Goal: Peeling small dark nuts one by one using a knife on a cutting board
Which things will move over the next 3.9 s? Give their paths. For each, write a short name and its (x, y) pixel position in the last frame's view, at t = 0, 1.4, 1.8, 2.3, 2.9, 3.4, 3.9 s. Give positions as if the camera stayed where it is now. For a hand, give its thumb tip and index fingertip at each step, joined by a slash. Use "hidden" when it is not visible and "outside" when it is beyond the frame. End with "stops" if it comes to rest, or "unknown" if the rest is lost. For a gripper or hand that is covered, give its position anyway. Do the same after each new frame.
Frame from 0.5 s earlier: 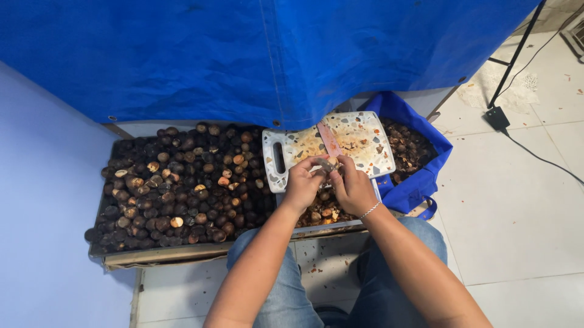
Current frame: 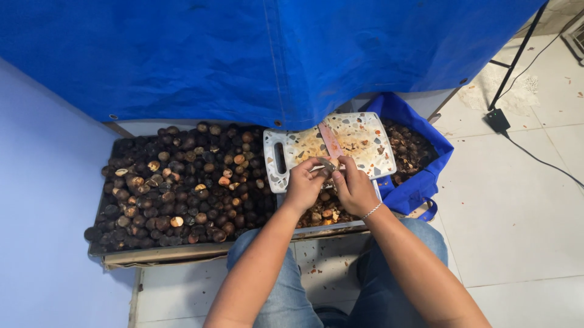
small paring knife: (329, 166) (329, 165) (333, 159) (334, 159) (332, 162) (332, 161) (341, 154)
small dark nut: (322, 172) (322, 166) (328, 168) (329, 168) (328, 167) (328, 166) (328, 159)
right hand: (337, 173)/(337, 161) (332, 170)/(330, 154) (336, 166)/(333, 157) (338, 165)/(334, 159) (336, 169)/(333, 160) (334, 167)/(331, 159) (345, 162)/(343, 154)

